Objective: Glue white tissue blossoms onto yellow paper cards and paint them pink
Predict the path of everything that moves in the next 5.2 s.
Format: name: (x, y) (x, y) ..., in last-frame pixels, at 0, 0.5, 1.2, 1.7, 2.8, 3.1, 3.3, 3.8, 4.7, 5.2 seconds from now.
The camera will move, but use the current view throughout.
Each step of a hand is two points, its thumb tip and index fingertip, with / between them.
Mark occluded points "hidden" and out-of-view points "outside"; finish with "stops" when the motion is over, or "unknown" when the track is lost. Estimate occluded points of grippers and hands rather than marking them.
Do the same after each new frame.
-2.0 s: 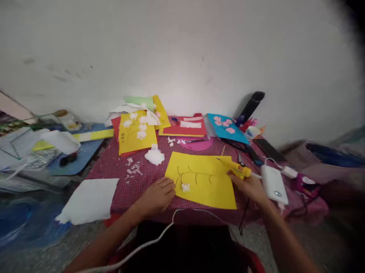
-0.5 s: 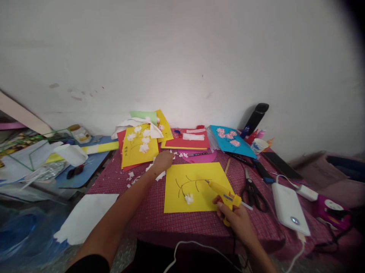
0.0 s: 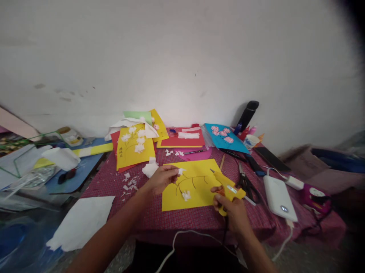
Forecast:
yellow hot glue gun: (228, 188) (214, 194) (212, 198) (215, 199) (207, 204) (206, 203) (208, 205) (203, 202) (194, 204) (195, 208)
small white tissue petal: (180, 172) (195, 203) (195, 210) (195, 209) (192, 214) (200, 214) (206, 213) (199, 212) (188, 214) (189, 217)
left hand: (180, 171)/(179, 172) (194, 199)/(195, 201) (194, 208)/(196, 212) (198, 210)/(199, 206) (192, 200)/(194, 206) (197, 209)/(195, 206) (200, 212)/(198, 208) (196, 211)/(194, 208) (188, 212)/(185, 209) (188, 213)/(187, 210)
right hand: (215, 193)/(216, 191) (199, 201)/(202, 197) (197, 205)/(201, 203) (198, 205)/(201, 205) (197, 208)/(200, 204) (197, 208)/(201, 204) (198, 210)/(202, 204) (195, 211)/(199, 205) (186, 211)/(190, 207) (187, 214)/(191, 208)

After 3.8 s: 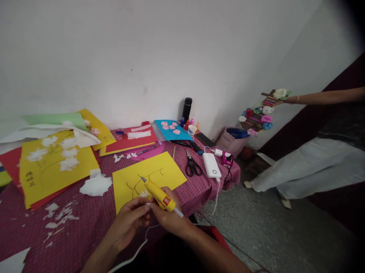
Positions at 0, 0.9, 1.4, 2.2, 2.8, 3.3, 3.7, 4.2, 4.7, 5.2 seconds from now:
yellow hot glue gun: (158, 194) (150, 200) (151, 203) (158, 196) (154, 205) (156, 207) (156, 207) (157, 220) (168, 198) (162, 202)
small white tissue petal: (148, 205) (140, 210) (141, 212) (142, 211) (143, 209) (143, 212) (144, 213) (144, 221) (137, 213) hidden
left hand: (151, 206)/(151, 204) (143, 211)/(141, 209) (144, 212)/(144, 209) (145, 216)/(144, 209) (142, 209)/(143, 208) (144, 212)/(142, 209) (143, 213)/(142, 212) (145, 217)/(146, 216) (137, 213)/(136, 216) (143, 209)/(144, 211)
right hand: (151, 206)/(155, 198) (142, 211)/(147, 204) (144, 213)/(147, 205) (146, 207)/(149, 203) (145, 210)/(146, 205) (148, 211)/(147, 206) (147, 212)/(148, 205) (150, 221)/(148, 217) (160, 208)/(161, 212) (157, 211)/(163, 219)

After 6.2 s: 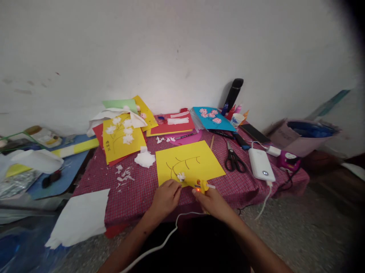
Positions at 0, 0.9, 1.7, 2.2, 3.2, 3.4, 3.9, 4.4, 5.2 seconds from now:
yellow hot glue gun: (198, 184) (198, 184) (200, 184) (197, 185) (209, 184) stops
left hand: (180, 188)/(181, 190) (180, 188)/(181, 190) (180, 188)/(181, 189) (180, 188)/(180, 191) (185, 182)/(184, 185) (184, 181)/(183, 185) (183, 179)/(181, 184) (183, 179)/(182, 182) (180, 183)/(180, 178)
right hand: (193, 190)/(194, 194) (193, 190)/(193, 192) (194, 190)/(196, 194) (193, 192)/(191, 192) (203, 191)/(204, 195) stops

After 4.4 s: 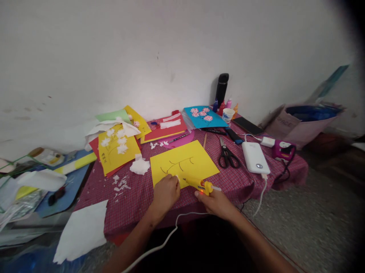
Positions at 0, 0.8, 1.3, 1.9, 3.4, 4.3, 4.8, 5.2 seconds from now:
yellow hot glue gun: (201, 186) (201, 185) (201, 186) (199, 186) (200, 181) (207, 173) (209, 168) (208, 168)
small flat white tissue square: hidden hidden hidden hidden (137, 158) (156, 163) (158, 160) (160, 162)
left hand: (177, 182)/(176, 185) (174, 187)/(174, 182) (176, 183)/(175, 180) (152, 183)/(154, 185) (137, 163)/(140, 165) (155, 164)/(156, 165) (155, 159)/(158, 160) (159, 160)/(159, 161)
right hand: (195, 193)/(197, 195) (195, 194)/(198, 197) (194, 194)/(197, 196) (192, 193)/(198, 198) (193, 188)/(200, 197) (199, 179)/(200, 177) (200, 173)/(203, 169) (200, 173)/(203, 170)

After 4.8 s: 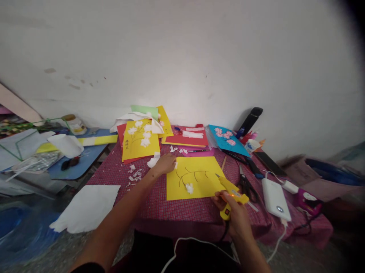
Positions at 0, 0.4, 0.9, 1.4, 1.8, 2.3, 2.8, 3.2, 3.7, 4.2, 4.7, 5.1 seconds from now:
yellow hot glue gun: (232, 191) (232, 192) (231, 193) (230, 195) (230, 196) (229, 209) (224, 215) (223, 212) (233, 203) (233, 202) (233, 201) (228, 204)
yellow card with a drawn branch: (196, 177) (196, 178) (185, 180) (188, 176) (189, 181) (193, 181) stops
small white tissue petal: (189, 190) (189, 191) (191, 191) (195, 189) (199, 192) (204, 192) stops
small flat white tissue square: (176, 165) (179, 167) (167, 176) (173, 176) (170, 190) (181, 196) (188, 196) (187, 192) (161, 156) hidden hidden hidden
small folded white tissue petal: hidden hidden hidden hidden hidden (175, 149) (175, 149) (175, 149) (175, 149) (177, 149) (183, 159) (187, 175)
left hand: (174, 163)/(175, 165) (179, 164)/(178, 166) (165, 175)/(164, 177) (172, 175)/(170, 176) (170, 188)/(168, 190) (179, 195)/(179, 198) (190, 193)/(189, 193) (188, 192)/(189, 190) (163, 157)/(165, 154) (175, 150)/(174, 152) (180, 159)/(178, 160) (183, 174)/(182, 172)
right hand: (223, 193)/(224, 190) (223, 193)/(224, 191) (221, 194)/(220, 193) (222, 196)/(220, 195) (221, 196)/(219, 197) (221, 213)/(216, 217) (217, 219)/(212, 225) (217, 216)/(212, 221) (225, 205)/(220, 207) (225, 203)/(220, 208) (226, 204)/(220, 206) (221, 208)/(214, 209)

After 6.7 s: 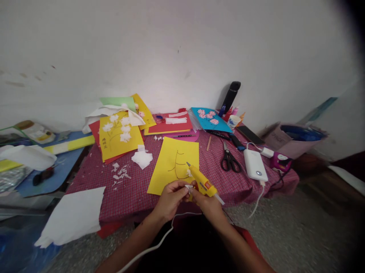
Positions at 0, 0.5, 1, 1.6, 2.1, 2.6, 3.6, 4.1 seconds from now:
yellow hot glue gun: (202, 181) (199, 185) (199, 186) (199, 187) (197, 190) (197, 191) (208, 185) (206, 184)
small folded white tissue petal: (189, 188) (189, 192) (188, 191) (187, 192) (187, 192) (188, 193) (190, 177) (189, 177)
left hand: (190, 189)/(190, 186) (190, 196)/(191, 189) (187, 192)/(190, 190) (185, 192)/(188, 192) (187, 192)/(190, 191) (188, 193)/(189, 189) (187, 180)/(189, 181) (187, 180)/(188, 181)
right hand: (189, 187)/(192, 185) (191, 191)/(192, 188) (191, 191)/(192, 188) (190, 191)/(191, 190) (191, 193)/(190, 191) (191, 194)/(189, 191) (204, 190)/(203, 196) (201, 188)/(200, 193)

